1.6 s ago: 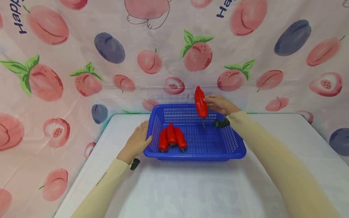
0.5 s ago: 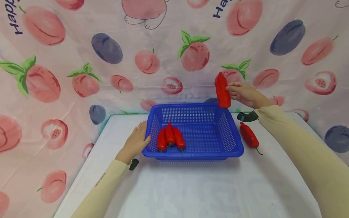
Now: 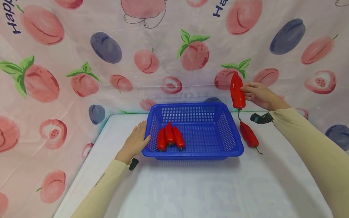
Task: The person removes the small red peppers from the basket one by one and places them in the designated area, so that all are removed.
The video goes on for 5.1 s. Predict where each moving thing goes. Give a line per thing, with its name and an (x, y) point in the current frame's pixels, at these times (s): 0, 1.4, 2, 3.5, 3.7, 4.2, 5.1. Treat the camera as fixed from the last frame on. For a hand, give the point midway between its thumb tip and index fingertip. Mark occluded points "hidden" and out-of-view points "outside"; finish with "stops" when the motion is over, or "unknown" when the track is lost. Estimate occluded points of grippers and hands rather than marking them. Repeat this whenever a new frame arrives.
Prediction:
red pepper: (237, 91) (259, 103) (263, 110) (265, 125) (265, 126) (263, 130) (260, 132)
right hand: (240, 87) (260, 99) (264, 105) (264, 121) (264, 123) (265, 126) (262, 128)

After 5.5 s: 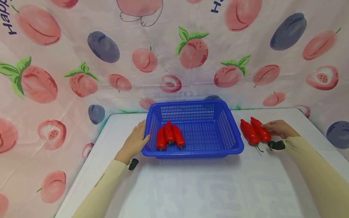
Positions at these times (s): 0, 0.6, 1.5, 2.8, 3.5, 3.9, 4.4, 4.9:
right hand: (264, 127) (265, 127) (267, 126) (266, 111) (259, 103) (253, 99) (247, 97) (235, 96)

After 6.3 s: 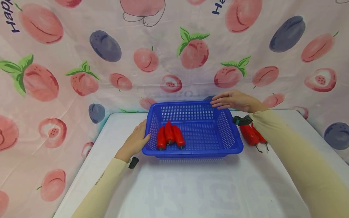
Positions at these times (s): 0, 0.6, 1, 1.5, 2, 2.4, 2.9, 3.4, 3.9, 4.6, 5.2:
right hand: (215, 100) (206, 105) (200, 108) (195, 112) (190, 117) (185, 120) (183, 123) (184, 127) (183, 127) stops

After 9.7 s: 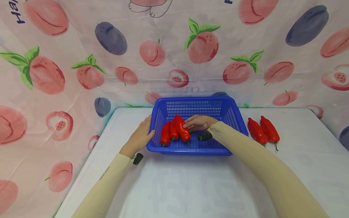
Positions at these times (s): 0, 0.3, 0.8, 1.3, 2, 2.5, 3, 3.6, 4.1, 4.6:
red pepper: (182, 129) (183, 128) (182, 128) (182, 128) (182, 122) (184, 115) (188, 108) (192, 104) (199, 102) (204, 102)
right hand: (184, 126) (183, 127) (183, 126) (183, 126) (185, 119) (187, 111) (190, 105) (195, 102) (202, 100) (207, 99)

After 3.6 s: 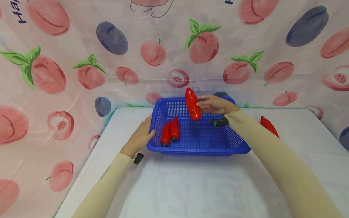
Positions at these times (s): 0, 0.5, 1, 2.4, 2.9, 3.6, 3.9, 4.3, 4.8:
red pepper: (193, 104) (200, 102) (205, 102) (226, 101) (244, 99) (271, 101) (281, 103) (290, 107) (296, 112)
right hand: (196, 102) (203, 100) (207, 99) (228, 98) (248, 95) (275, 97) (286, 98) (296, 103) (300, 108)

